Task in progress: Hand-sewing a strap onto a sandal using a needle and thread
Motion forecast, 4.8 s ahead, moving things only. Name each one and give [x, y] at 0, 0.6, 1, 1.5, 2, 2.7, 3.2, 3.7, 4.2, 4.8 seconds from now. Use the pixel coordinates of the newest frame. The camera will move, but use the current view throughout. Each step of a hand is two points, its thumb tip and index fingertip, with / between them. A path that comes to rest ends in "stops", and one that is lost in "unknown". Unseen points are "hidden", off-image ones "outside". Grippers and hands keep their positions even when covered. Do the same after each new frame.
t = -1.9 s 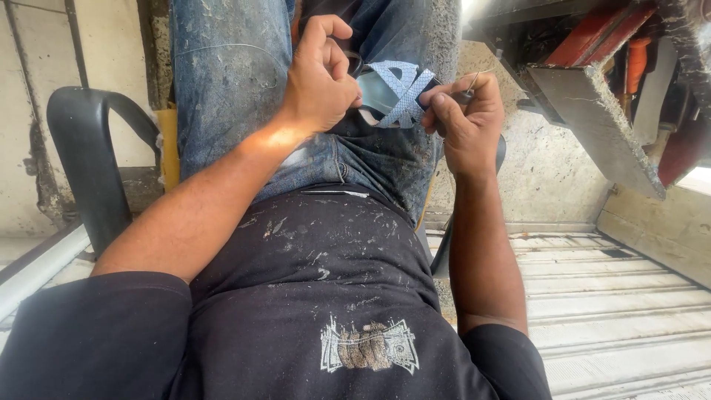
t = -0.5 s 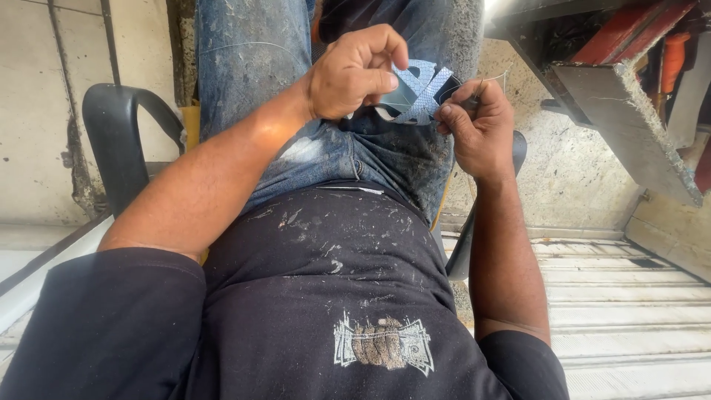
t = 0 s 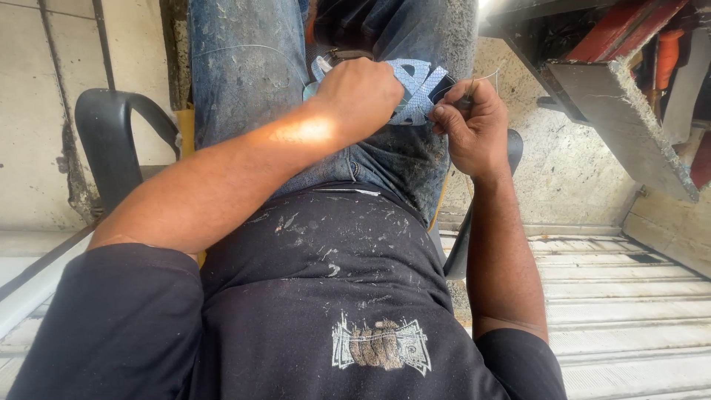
light blue strappy sandal: [402, 91] [393, 91] [383, 89] [383, 89] [388, 86] [398, 87] [391, 89] [390, 85] [412, 87] [414, 87]
dark-handled sewing awl needle: [464, 103] [466, 105] [624, 117] [470, 125] [454, 111] [465, 94] [455, 93] [455, 90] [469, 96] [467, 98]
thin white thread: [261, 47] [390, 107] [283, 92] [286, 80] [265, 77] [285, 61] [393, 107] [390, 103] [406, 48] [413, 49]
left hand: [371, 92]/[377, 105] [365, 101]/[360, 109] [228, 88]/[224, 101] [232, 68]/[240, 34] [381, 109]/[388, 106] [402, 74]/[382, 100] [394, 62]/[357, 81] [384, 54]/[356, 78] [411, 107]/[395, 80] [407, 108]/[397, 84]
right hand: [439, 105]/[450, 102] [438, 104]/[452, 103] [581, 113]/[612, 112] [451, 117]/[462, 100] [433, 114]/[435, 125] [444, 92]/[444, 102] [433, 89]/[432, 98] [434, 86]/[432, 96] [445, 102]/[450, 92] [446, 95]/[446, 88]

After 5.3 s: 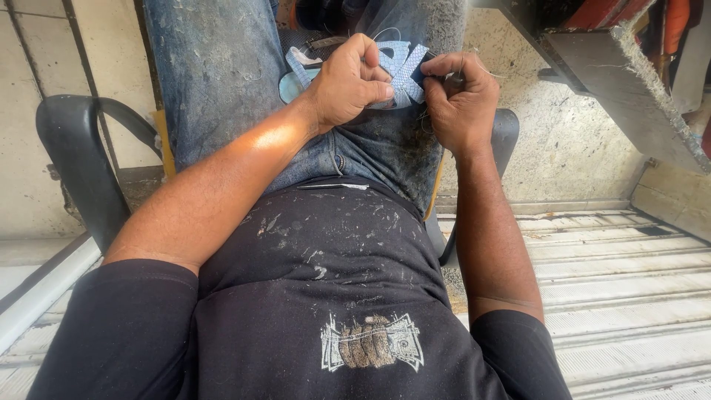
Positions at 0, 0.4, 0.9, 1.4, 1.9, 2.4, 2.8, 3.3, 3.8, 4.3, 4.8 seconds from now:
light blue strappy sandal: [391, 73] [387, 74] [370, 74] [350, 77] stops
dark-handled sewing awl needle: [451, 81] [450, 82] [452, 84] [479, 95] [477, 98] [468, 114] [468, 114] [472, 113] [451, 120] [440, 112] [449, 112]
thin white thread: [389, 30] [385, 31] [365, 30] [425, 117] [468, 72] [455, 65] [461, 81] [455, 96] [432, 90] [415, 94] [425, 92]
left hand: [390, 93]/[375, 68] [384, 93]/[374, 70] [347, 78]/[343, 68] [325, 36]/[335, 9] [466, 81]/[451, 87] unknown
right hand: [432, 78]/[428, 72] [433, 79]/[427, 73] [432, 81]/[429, 74] [470, 111]/[477, 89] [466, 110]/[466, 90] [463, 128]/[465, 99] [459, 125]/[468, 101] [461, 124]/[469, 105] [443, 129]/[448, 113] [433, 118]/[433, 104] [438, 120]/[442, 103]

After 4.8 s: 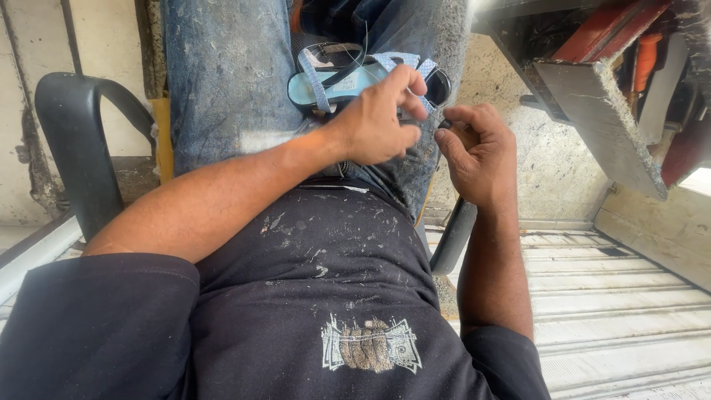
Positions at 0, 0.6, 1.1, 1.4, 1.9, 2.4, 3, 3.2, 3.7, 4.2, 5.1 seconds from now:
light blue strappy sandal: [364, 82] [364, 82] [364, 82] [364, 82] [364, 82] [364, 82] [397, 86] stops
dark-handled sewing awl needle: [451, 127] [475, 121] [466, 121] [469, 119] [529, 136] [443, 123] [430, 120] stops
thin white thread: [431, 106] [458, 104] [440, 86] [440, 91] [499, 98] [432, 104] [442, 85] stops
left hand: [413, 131]/[419, 98] [447, 139]/[456, 117] [414, 58]/[397, 61] [425, 10]/[412, 30] [421, 131]/[460, 100] [399, 181]/[405, 182] [395, 97]/[392, 72] stops
right hand: [440, 133]/[445, 117] [474, 120]/[478, 105] [471, 121]/[467, 113] [467, 122]/[469, 114] [533, 136]/[530, 124] [444, 124]/[444, 114] [422, 120]/[421, 112] stops

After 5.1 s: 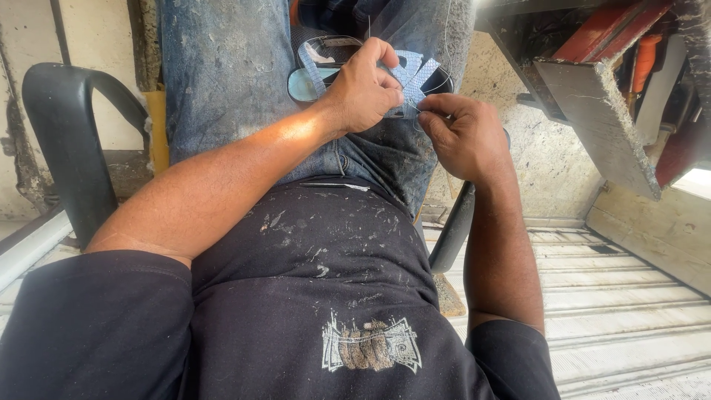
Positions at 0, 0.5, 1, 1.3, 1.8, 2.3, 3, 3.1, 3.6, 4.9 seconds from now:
thin white thread: [447, 80] [446, 78] [446, 77] [447, 62] [445, 61] [447, 63] [445, 74] [445, 73] [445, 73] [446, 66]
right hand: [424, 116]/[419, 111] [425, 116]/[419, 109] [429, 116]/[417, 111] [430, 108]/[423, 122] [422, 108]/[418, 134] [424, 109]/[414, 115] [425, 121]/[419, 115] [426, 121]/[419, 114] [425, 120]/[418, 115] [414, 115]/[420, 136]

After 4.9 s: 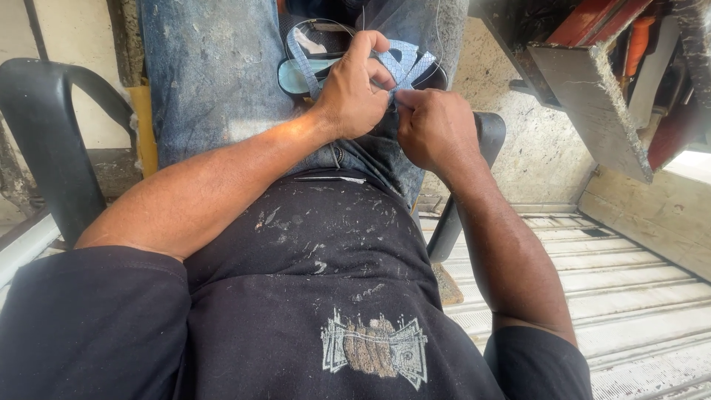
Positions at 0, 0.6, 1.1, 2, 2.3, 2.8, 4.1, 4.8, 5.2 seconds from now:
light blue strappy sandal: [389, 69] [389, 73] [386, 66] [379, 74] [380, 73] [378, 74] [371, 73] [382, 76] [378, 72]
dark-handled sewing awl needle: hidden hidden hidden [403, 111] [409, 113] [480, 123] [455, 83] stops
thin white thread: [438, 56] [434, 57] [428, 36] [428, 43] [425, 41] [406, 113] [367, 42] [376, 69] [380, 82]
left hand: [379, 95]/[385, 52] [378, 95]/[383, 55] [376, 93]/[388, 42] [375, 93]/[376, 41] [375, 99]/[377, 43] [361, 100]/[373, 39] [347, 53]/[345, 22] [371, 46]/[361, 60] [353, 42]/[349, 52]
right hand: [406, 107]/[413, 128] [405, 107]/[403, 123] [402, 106]/[411, 92] [400, 117]/[396, 101] [401, 120]/[403, 105] [457, 129]/[468, 120] [432, 76]/[442, 86] stops

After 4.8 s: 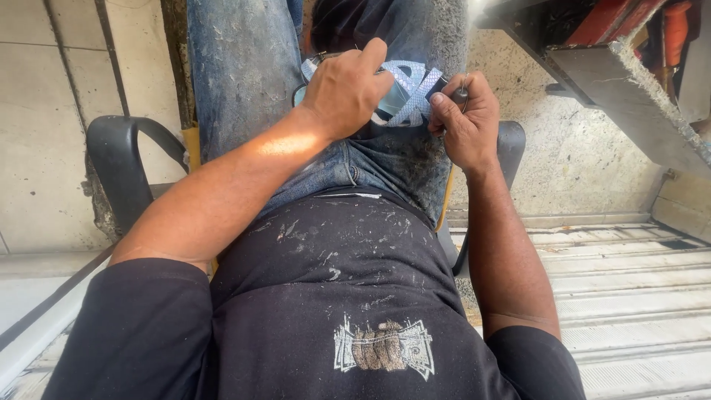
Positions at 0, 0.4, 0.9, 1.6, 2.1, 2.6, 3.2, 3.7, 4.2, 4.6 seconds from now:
light blue strappy sandal: [393, 94] [388, 91] [376, 88] [382, 90] [393, 90] [389, 93] [384, 94] [380, 93] [365, 94] [365, 94]
dark-handled sewing awl needle: [458, 98] [459, 97] [677, 114] [450, 111] [459, 98] [452, 99] [439, 101] [450, 101] [485, 103] [487, 99]
thin white thread: [379, 88] [385, 100] [247, 67] [242, 71] [368, 49] [398, 116] [406, 138] [396, 117] [474, 80] hidden
left hand: [376, 69]/[368, 82] [357, 67]/[355, 76] [126, 44]/[126, 56] [381, 110]/[362, 119] [385, 81]/[397, 99] [385, 72]/[365, 93] [379, 78]/[355, 95] [371, 70]/[356, 91] [286, 46]/[257, 5] [484, 75]/[462, 93]
right hand: [436, 91]/[447, 98] [436, 92]/[447, 99] [648, 95]/[651, 106] [437, 118]/[437, 130] [439, 109]/[438, 112] [433, 107]/[434, 110] [422, 106]/[419, 109] [430, 106]/[432, 113] [482, 123]/[487, 101] [485, 115]/[484, 99]

